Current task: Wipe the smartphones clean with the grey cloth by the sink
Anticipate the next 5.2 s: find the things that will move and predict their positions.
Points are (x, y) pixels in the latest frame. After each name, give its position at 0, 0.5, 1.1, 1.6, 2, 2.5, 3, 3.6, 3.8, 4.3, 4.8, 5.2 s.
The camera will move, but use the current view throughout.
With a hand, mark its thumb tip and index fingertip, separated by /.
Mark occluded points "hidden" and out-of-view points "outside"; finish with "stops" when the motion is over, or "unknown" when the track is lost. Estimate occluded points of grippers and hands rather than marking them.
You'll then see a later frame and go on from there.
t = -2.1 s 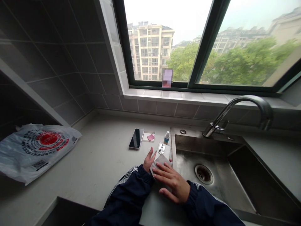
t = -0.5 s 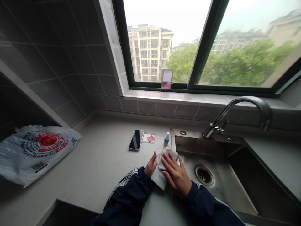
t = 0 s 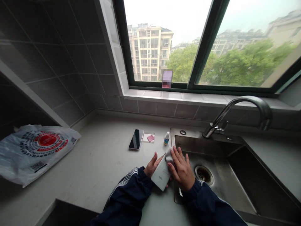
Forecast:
white smartphone: (163, 172) (162, 171) (163, 172) (162, 168) (163, 171) (163, 172) (162, 168) (163, 169) (163, 170) (161, 164) (161, 161) (161, 161)
grey cloth: (170, 158) (166, 161) (169, 160) (167, 159) (168, 159) (170, 158) (167, 159) (166, 160) (168, 160) (164, 160) (161, 165) (162, 159)
left hand: (157, 151)/(171, 152) (156, 151)/(170, 152) (156, 151)/(171, 153) (155, 150)/(169, 152) (156, 151)/(169, 152) (158, 152)/(171, 153) (155, 150)/(169, 151) (156, 151)/(170, 152) (156, 151)/(170, 152) (151, 149)/(169, 152) stops
right hand: (171, 163)/(171, 150) (164, 174)/(161, 159) (168, 167)/(166, 154) (166, 170)/(163, 159) unknown

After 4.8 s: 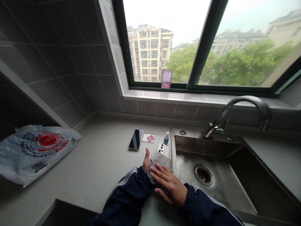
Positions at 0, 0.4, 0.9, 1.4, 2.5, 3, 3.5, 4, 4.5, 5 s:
white smartphone: (160, 161) (161, 161) (162, 169) (162, 174) (162, 174) (161, 174) (162, 178) (161, 168) (160, 165) (159, 159)
grey cloth: (160, 165) (162, 159) (170, 154) (169, 156) (171, 157) (170, 157) (169, 159) (172, 156) (168, 154) (163, 161)
left hand: (149, 148)/(169, 155) (151, 148)/(168, 151) (154, 150)/(168, 150) (157, 153)/(170, 154) (154, 152)/(170, 155) (153, 153)/(169, 155) (156, 155)/(172, 160) (152, 151)/(168, 153) (151, 150)/(164, 149) (151, 148)/(161, 146)
right hand: (158, 190)/(150, 174) (161, 178)/(156, 164) (170, 165)/(169, 152) (170, 165)/(170, 151) (176, 163)/(172, 153) (176, 163)/(172, 153) (176, 164)/(171, 155) (179, 161)/(174, 152) (169, 167)/(169, 153) (163, 181)/(157, 171)

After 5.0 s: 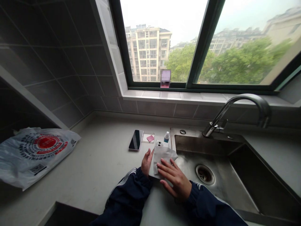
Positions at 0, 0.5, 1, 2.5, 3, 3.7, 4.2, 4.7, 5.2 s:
white smartphone: (159, 159) (159, 159) (161, 167) (160, 161) (161, 161) (155, 156) (161, 161) (162, 168) (164, 170)
grey cloth: (164, 161) (160, 164) (164, 160) (162, 166) (159, 167) (156, 169) (161, 168) (164, 164) (166, 158)
left hand: (151, 148)/(161, 146) (151, 148)/(163, 146) (155, 151)/(166, 149) (154, 149)/(164, 147) (154, 149)/(164, 148) (142, 147)/(156, 144) (151, 150)/(165, 149) (156, 154)/(170, 154) (157, 155)/(170, 152)
right hand: (163, 181)/(157, 171) (164, 175)/(160, 163) (167, 168)/(168, 153) (166, 170)/(163, 158) (162, 180)/(155, 169) (160, 184)/(153, 171) (161, 179)/(156, 165) (163, 172)/(162, 157) (169, 164)/(171, 150)

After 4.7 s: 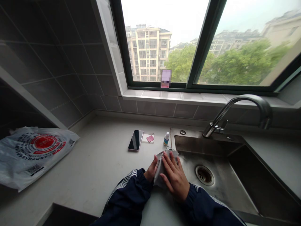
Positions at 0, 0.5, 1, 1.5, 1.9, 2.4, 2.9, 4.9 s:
white smartphone: (163, 169) (164, 171) (163, 169) (160, 160) (158, 157) (157, 156) (156, 156) (165, 174)
grey cloth: (165, 164) (167, 159) (164, 167) (158, 170) (158, 167) (159, 168) (159, 165) (169, 162)
left hand: (156, 155)/(171, 154) (157, 155)/(170, 153) (156, 153)/(170, 153) (147, 149)/(161, 147) (144, 147)/(159, 145) unknown
right hand: (163, 173)/(163, 158) (170, 164)/(172, 150) (163, 174)/(159, 160) (159, 186)/(152, 172) (163, 177)/(157, 171) (161, 178)/(156, 170) (165, 173)/(159, 166) (175, 161)/(172, 150)

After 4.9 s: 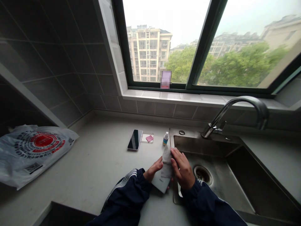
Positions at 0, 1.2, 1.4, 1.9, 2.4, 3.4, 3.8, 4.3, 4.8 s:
white smartphone: (164, 173) (162, 177) (162, 176) (163, 175) (163, 174) (162, 171) (155, 158) (150, 151) (149, 140)
grey cloth: (167, 161) (171, 167) (172, 166) (172, 164) (172, 164) (172, 163) (170, 163) (166, 166) (165, 166)
left hand: (164, 163)/(169, 154) (162, 165)/(171, 157) (162, 165)/(171, 157) (162, 164)/(171, 157) (160, 163)/(170, 158) (157, 159)/(166, 153) (149, 150)/(156, 144) (144, 146)/(150, 141) (155, 141)/(151, 132)
right hand: (173, 161)/(170, 150) (175, 158)/(174, 153) (175, 158)/(175, 155) (176, 157)/(177, 157) (177, 157)/(178, 158) (176, 157)/(178, 159) (173, 159)/(174, 162) (171, 161)/(173, 164) (170, 162)/(172, 165)

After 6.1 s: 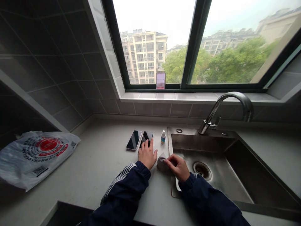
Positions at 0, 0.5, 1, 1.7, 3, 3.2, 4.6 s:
grey cloth: (162, 163) (162, 164) (165, 163) (163, 159) (168, 163) (169, 166) (164, 168)
left hand: (156, 150)/(153, 139) (161, 163)/(162, 156) (156, 160)/(157, 151) (155, 158)/(152, 150) (156, 157)/(161, 157) (157, 158)/(165, 156) (160, 156)/(160, 161)

